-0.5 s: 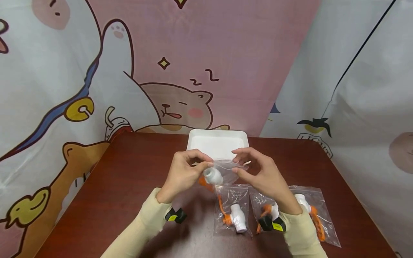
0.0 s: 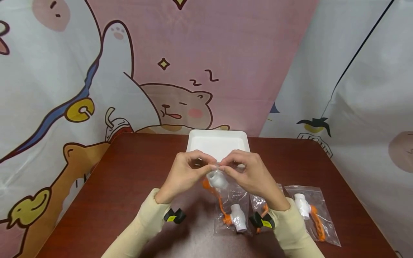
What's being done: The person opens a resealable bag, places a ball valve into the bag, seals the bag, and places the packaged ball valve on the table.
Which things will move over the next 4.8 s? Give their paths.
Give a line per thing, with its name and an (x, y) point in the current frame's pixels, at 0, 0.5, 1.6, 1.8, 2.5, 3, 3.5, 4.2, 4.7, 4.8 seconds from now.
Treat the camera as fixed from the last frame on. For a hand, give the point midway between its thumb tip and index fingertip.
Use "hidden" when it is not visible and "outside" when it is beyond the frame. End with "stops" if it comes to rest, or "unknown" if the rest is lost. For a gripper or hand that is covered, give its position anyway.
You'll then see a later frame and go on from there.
clear resealable bag containing a white ball valve with orange handle: (220, 181) (220, 181) (215, 180) (214, 179) (210, 178) (209, 177) (213, 178) (215, 179) (213, 177) (212, 177)
left hand: (221, 166) (220, 167) (216, 166) (214, 165) (208, 161) (206, 160) (214, 161) (218, 164) (215, 162) (214, 161)
right hand: (224, 169) (225, 169) (226, 171) (227, 170) (236, 170) (240, 171) (230, 167) (223, 168) (228, 169) (230, 169)

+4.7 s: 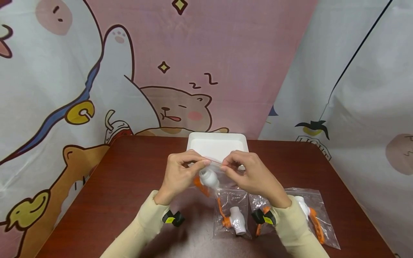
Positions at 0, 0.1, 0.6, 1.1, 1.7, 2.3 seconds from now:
clear resealable bag containing a white ball valve with orange handle: (212, 178) (212, 178) (210, 177) (208, 177) (204, 177) (195, 190)
left hand: (214, 163) (213, 162) (207, 159) (205, 157) (199, 153) (190, 165)
right hand: (227, 170) (229, 171) (237, 173) (236, 171) (221, 163) (210, 171)

